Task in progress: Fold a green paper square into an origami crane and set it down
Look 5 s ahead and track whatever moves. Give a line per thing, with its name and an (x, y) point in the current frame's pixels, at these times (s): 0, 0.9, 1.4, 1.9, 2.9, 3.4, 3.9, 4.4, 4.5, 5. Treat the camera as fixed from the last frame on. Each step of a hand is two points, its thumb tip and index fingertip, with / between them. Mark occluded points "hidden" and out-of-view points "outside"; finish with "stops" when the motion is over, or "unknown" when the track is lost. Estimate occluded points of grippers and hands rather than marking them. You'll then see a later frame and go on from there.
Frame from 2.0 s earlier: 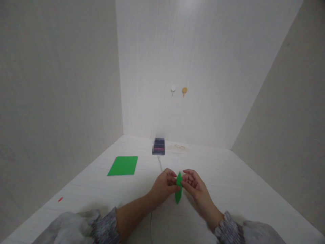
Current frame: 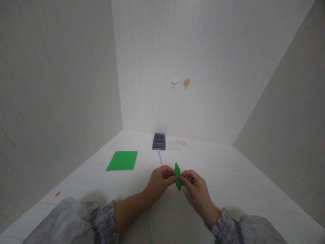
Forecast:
folded green origami paper: (178, 177) (177, 175) (176, 174) (176, 174) (179, 177) (178, 177) (178, 179) (177, 192) (178, 194) (177, 198)
left hand: (178, 178)/(174, 175) (178, 175)/(174, 181) (178, 180)/(176, 180) (178, 180)/(176, 180) (180, 176)/(176, 174) (178, 174)/(176, 170) (180, 177)/(178, 178) (181, 187)/(181, 191) (181, 190)/(181, 193) (181, 193)/(179, 197)
right hand: (180, 176)/(182, 178) (180, 177)/(179, 181) (180, 180)/(176, 181) (179, 181)/(176, 183) (181, 176)/(177, 177) (180, 176)/(176, 176) (180, 179)/(180, 184) (185, 177)/(183, 176) (185, 179)/(183, 178) (184, 181)/(183, 184)

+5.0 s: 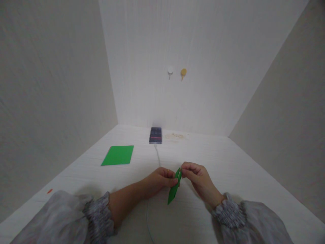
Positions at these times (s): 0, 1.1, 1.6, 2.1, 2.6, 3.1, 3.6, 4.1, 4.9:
folded green origami paper: (175, 186) (174, 186) (173, 188) (172, 189) (172, 189) (172, 189) (174, 184) (173, 180) (172, 180)
left hand: (179, 181)/(177, 186) (178, 182)/(176, 185) (177, 182)/(176, 186) (177, 185)/(176, 189) (177, 185)/(176, 189) (178, 185)/(176, 189) (180, 181)/(175, 184) (179, 176)/(173, 179) (178, 176)/(174, 179)

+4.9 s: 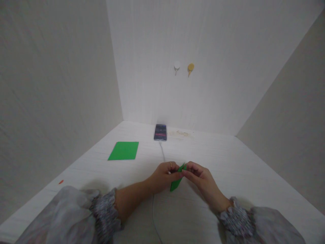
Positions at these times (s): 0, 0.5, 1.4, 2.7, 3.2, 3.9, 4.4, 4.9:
folded green origami paper: (177, 178) (178, 179) (179, 182) (178, 181) (179, 182) (179, 184) (179, 184) (176, 182)
left hand: (184, 174)/(179, 177) (184, 176)/(178, 178) (185, 180)/(180, 181) (185, 178)/(178, 178) (187, 180)/(179, 179) (187, 184)/(179, 180) (188, 178)/(183, 180) (187, 174)/(182, 176)
right hand: (184, 170)/(184, 173) (184, 171)/(188, 177) (192, 163)/(193, 167) (183, 171)/(183, 176) (186, 170)/(184, 176) (190, 165)/(188, 170) (186, 170)/(187, 173) (185, 169)/(185, 171)

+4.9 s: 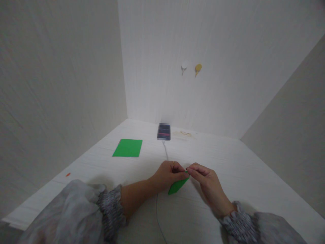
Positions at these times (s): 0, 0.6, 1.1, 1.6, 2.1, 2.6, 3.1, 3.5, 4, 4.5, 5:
folded green origami paper: (179, 183) (181, 183) (180, 183) (180, 184) (181, 184) (182, 172) (185, 172) (187, 173) (189, 174) (188, 173) (187, 172)
left hand: (189, 176)/(185, 177) (190, 179)/(186, 177) (189, 178)/(185, 178) (190, 179)/(184, 179) (191, 179)/(186, 179) (187, 168)/(184, 172) (189, 169)/(188, 169) (187, 168)/(184, 163) (186, 172)/(188, 168) (188, 170)/(186, 168) (189, 169)/(183, 167)

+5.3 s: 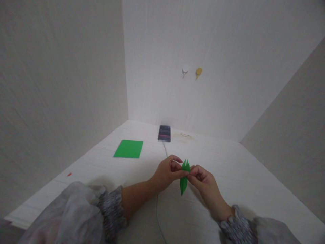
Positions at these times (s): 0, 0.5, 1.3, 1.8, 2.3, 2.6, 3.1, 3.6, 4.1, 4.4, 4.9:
left hand: (188, 173)/(182, 164) (188, 171)/(183, 166) (187, 169)/(185, 167) (186, 168)/(182, 164) (184, 164)/(181, 168) (183, 163)/(181, 168) (182, 161)/(182, 168) (187, 167)/(185, 168) (186, 168)/(183, 160) (186, 164)/(181, 159) (181, 158)/(180, 164)
right hand: (186, 174)/(191, 178) (188, 169)/(188, 173) (187, 168)/(189, 170) (186, 168)/(187, 171) (183, 170)/(182, 175) (182, 172)/(182, 179) (180, 174)/(179, 179) (182, 177)/(181, 181) (181, 178)/(181, 182) (181, 179)/(181, 184) (186, 172)/(185, 177)

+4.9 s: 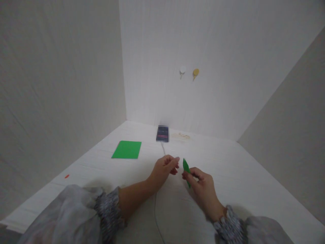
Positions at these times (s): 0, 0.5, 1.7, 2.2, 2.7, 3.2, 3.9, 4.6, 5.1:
folded green origami paper: (187, 173) (179, 166) (184, 166) (184, 165) (183, 164) (181, 169) (181, 168) (179, 170) (180, 174)
left hand: (179, 158)/(178, 164) (183, 164)/(184, 164) (186, 172)/(184, 168) (186, 172)/(181, 171) (185, 170)/(179, 161) (185, 171)/(186, 173) (186, 170)/(183, 172) (185, 169)/(179, 174) (178, 159)/(178, 173)
right hand: (184, 172)/(184, 177) (187, 176)/(180, 170) (186, 171)/(185, 173) (186, 171)/(187, 171) (186, 171)/(188, 173) (184, 175)/(186, 171) (183, 173)/(182, 175) (178, 177)/(178, 181) (179, 181)/(180, 187)

